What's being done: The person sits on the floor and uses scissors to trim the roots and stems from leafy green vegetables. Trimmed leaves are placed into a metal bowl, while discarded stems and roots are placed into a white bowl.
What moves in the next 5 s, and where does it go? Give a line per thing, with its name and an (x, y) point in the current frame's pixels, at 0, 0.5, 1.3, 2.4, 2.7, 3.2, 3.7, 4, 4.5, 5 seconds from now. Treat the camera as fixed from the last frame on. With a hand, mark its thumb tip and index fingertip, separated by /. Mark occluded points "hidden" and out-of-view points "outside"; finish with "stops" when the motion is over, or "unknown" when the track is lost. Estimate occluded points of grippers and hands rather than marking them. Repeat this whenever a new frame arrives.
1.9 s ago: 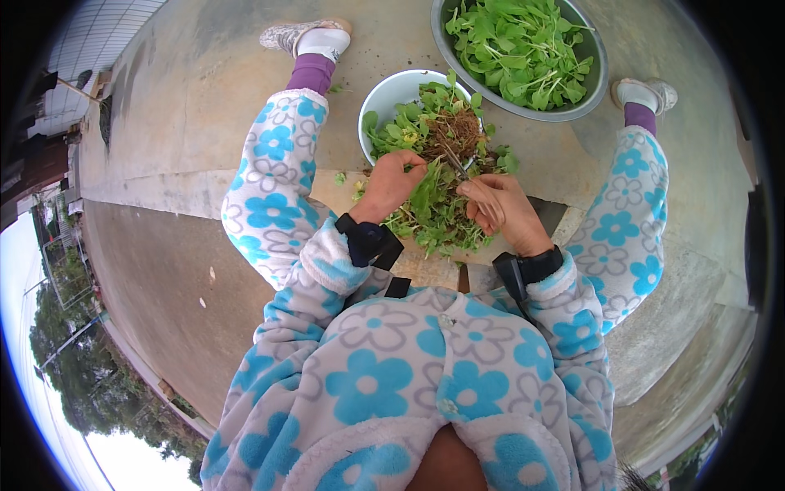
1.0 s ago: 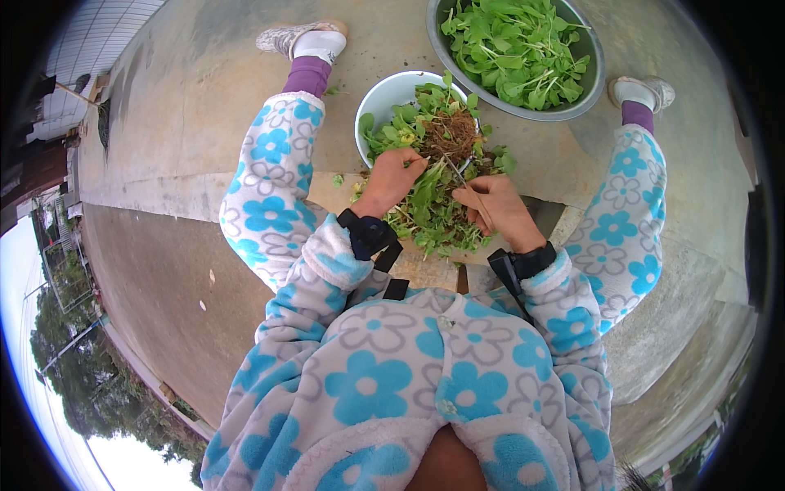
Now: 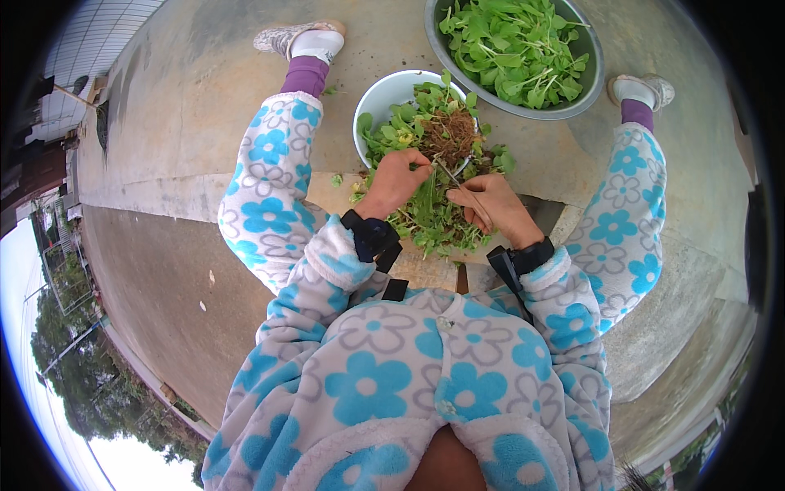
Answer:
leafy green sprig: (426, 184) (421, 176) (425, 184) (426, 116) hidden hidden hidden hidden hidden hidden
leafy green sprig: hidden hidden hidden hidden (419, 168) (422, 167) (418, 163) (397, 132) (422, 110) hidden
left hand: (428, 170)/(425, 168) (419, 162)/(415, 162) (429, 170)/(423, 171) (433, 123)/(429, 113) (420, 173)/(415, 162) (430, 175)/(420, 163) (424, 167)/(420, 164) (407, 139)/(411, 142) (431, 112)/(430, 106) (398, 177)/(396, 172)
right hand: (450, 190)/(461, 208) (457, 189)/(476, 212) (447, 190)/(464, 209) (463, 192)/(479, 211) (452, 192)/(465, 208) (446, 189)/(457, 204) (447, 184)/(458, 199) (458, 183)/(473, 202) (454, 197)/(471, 215) (458, 201)/(478, 218)

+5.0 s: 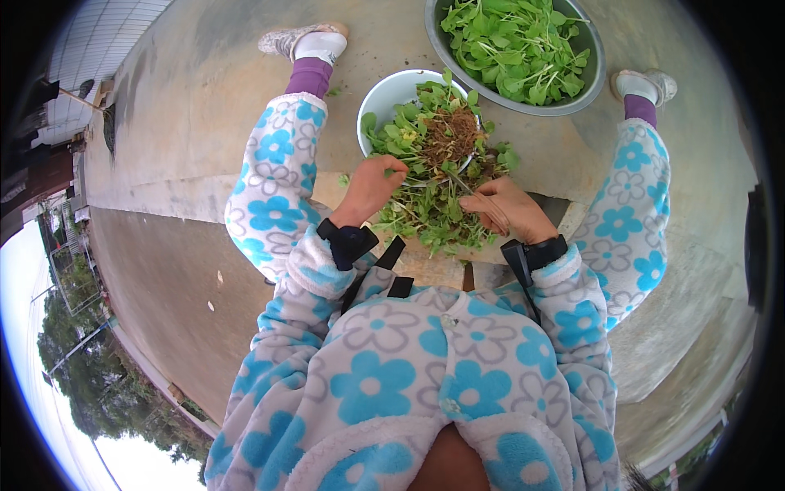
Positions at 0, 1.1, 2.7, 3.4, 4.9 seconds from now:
leafy green sprig: (405, 176) (407, 157) (439, 62) hidden hidden
leafy green sprig: hidden hidden hidden (414, 160) (398, 157)
left hand: (402, 176)/(400, 171) (403, 159)/(400, 153) (440, 53)/(434, 46) (414, 168)/(412, 158) (397, 152)/(393, 148)
right hand: (461, 199)/(482, 215) (459, 193)/(471, 208) (448, 208)/(471, 222) (457, 184)/(470, 199) (447, 194)/(459, 204)

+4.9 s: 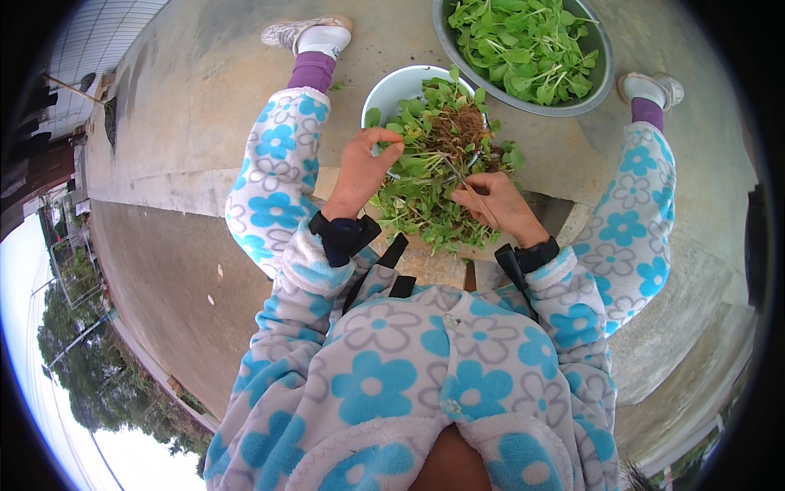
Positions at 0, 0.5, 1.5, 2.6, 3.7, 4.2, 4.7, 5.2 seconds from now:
scissors: (469, 188) (466, 189) (469, 183) (459, 191) (467, 205) (488, 165) (460, 199) (486, 202)
leafy green sprig: (402, 155) (422, 167) (384, 175) hidden hidden hidden hidden hidden
leafy green sprig: hidden hidden hidden (416, 173) (419, 107) hidden hidden hidden
left hand: (401, 149)/(397, 145) (426, 173)/(421, 166) (386, 139)/(391, 140) (419, 182)/(411, 167) (417, 109)/(411, 98) (422, 165)/(417, 156) (404, 201)/(399, 188) (408, 192)/(407, 198)
right hand: (452, 193)/(463, 203) (453, 196)/(464, 206) (456, 186)/(471, 205) (451, 194)/(464, 214) (452, 209)/(467, 221) (475, 171)/(477, 178) (447, 208)/(456, 212) (475, 212)/(494, 218)

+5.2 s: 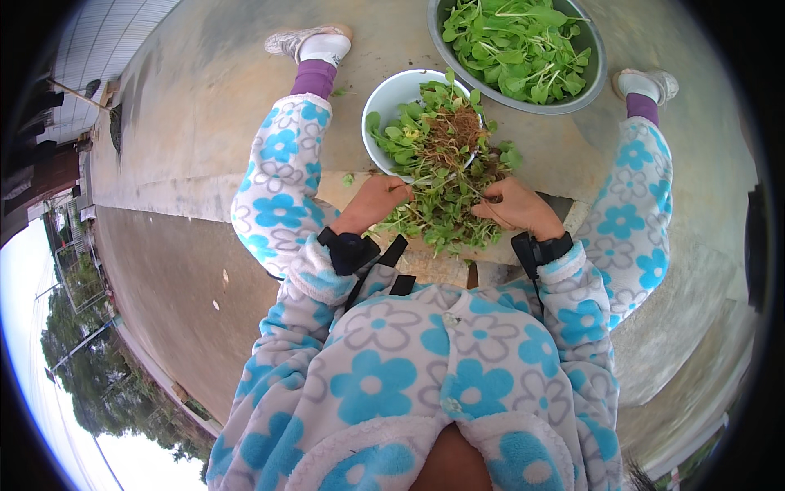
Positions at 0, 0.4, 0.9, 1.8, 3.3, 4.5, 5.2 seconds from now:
scissors: (485, 200) (461, 203) (459, 200) (477, 178) (475, 189) (461, 193) (467, 187)
leafy green sprig: (416, 190) (417, 193) (418, 194) (461, 20) hidden hidden hidden
leafy green sprig: hidden hidden hidden hidden (404, 150) (422, 168) (418, 163)
left hand: (408, 193)/(408, 199) (408, 196)/(410, 205) (412, 192)/(413, 200) (453, 16)/(439, 17) (407, 155)/(405, 148) (428, 172)/(423, 172) (416, 160)/(413, 163)
right hand: (474, 210)/(493, 217) (450, 205)/(473, 225) (443, 203)/(471, 224) (465, 176)/(477, 190) (466, 195)/(481, 211) (449, 199)/(463, 213) (453, 187)/(473, 209)

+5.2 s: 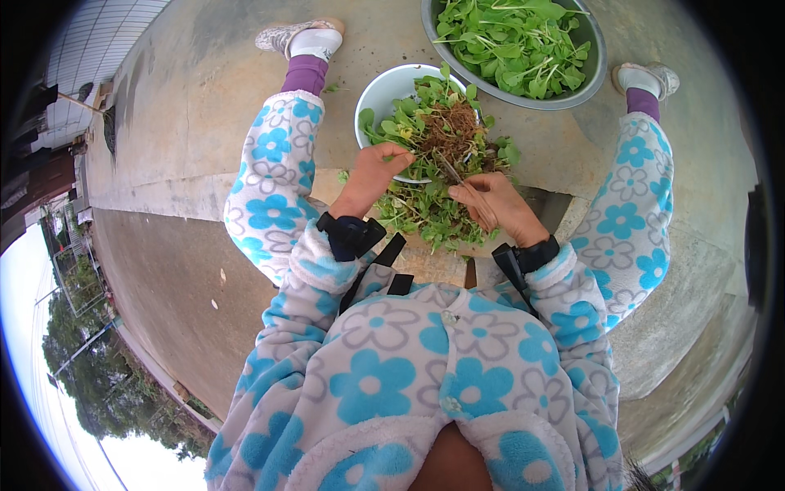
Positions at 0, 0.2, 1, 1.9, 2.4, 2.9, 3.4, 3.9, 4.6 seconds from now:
leafy green sprig: (413, 161) (417, 124) hidden hidden hidden hidden hidden hidden hidden
leafy green sprig: hidden hidden (412, 163) (423, 174) (424, 172) (419, 165) (465, 31) hidden hidden
left hand: (412, 158)/(409, 161) (417, 115)/(409, 117) (417, 167)/(411, 159) (424, 175)/(418, 170) (427, 172)/(422, 171) (414, 154)/(412, 154) (462, 29)/(456, 29) (415, 171)/(408, 165) (414, 176)/(411, 179)
right hand: (449, 186)/(470, 208) (452, 183)/(474, 206) (461, 176)/(476, 201) (444, 199)/(471, 214) (444, 199)/(473, 215) (451, 193)/(471, 209) (451, 193)/(466, 209) (446, 195)/(456, 207) (439, 200)/(453, 213)

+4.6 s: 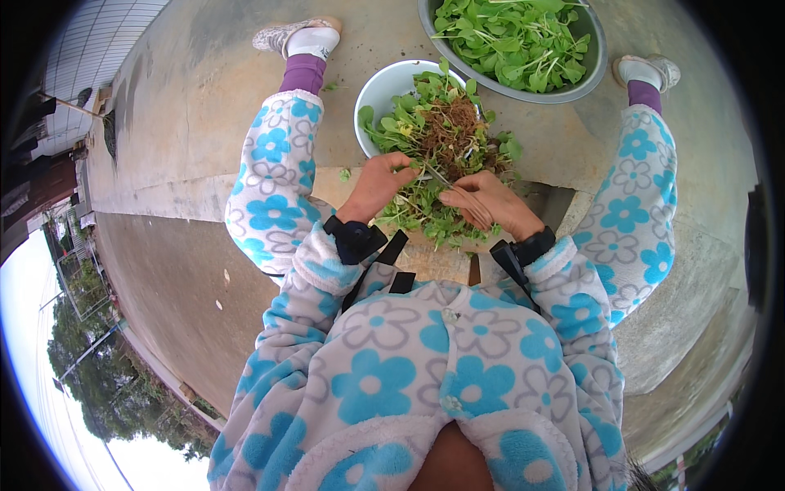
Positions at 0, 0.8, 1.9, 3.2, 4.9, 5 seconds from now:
scissors: (453, 188) (462, 184) (474, 180) (460, 198) (493, 157) (493, 158)
leafy green sprig: hidden hidden (412, 164) (421, 187) hidden hidden
left hand: (415, 172)/(412, 176) (413, 175)/(418, 179) (412, 170)/(407, 167) (413, 196)/(407, 201) (454, 198)/(459, 182) (453, 199)/(458, 183)
right hand: (440, 197)/(455, 210) (445, 187)/(468, 207) (457, 180)/(480, 203) (443, 205)/(464, 220) (486, 158)/(485, 176) (486, 158)/(485, 176)

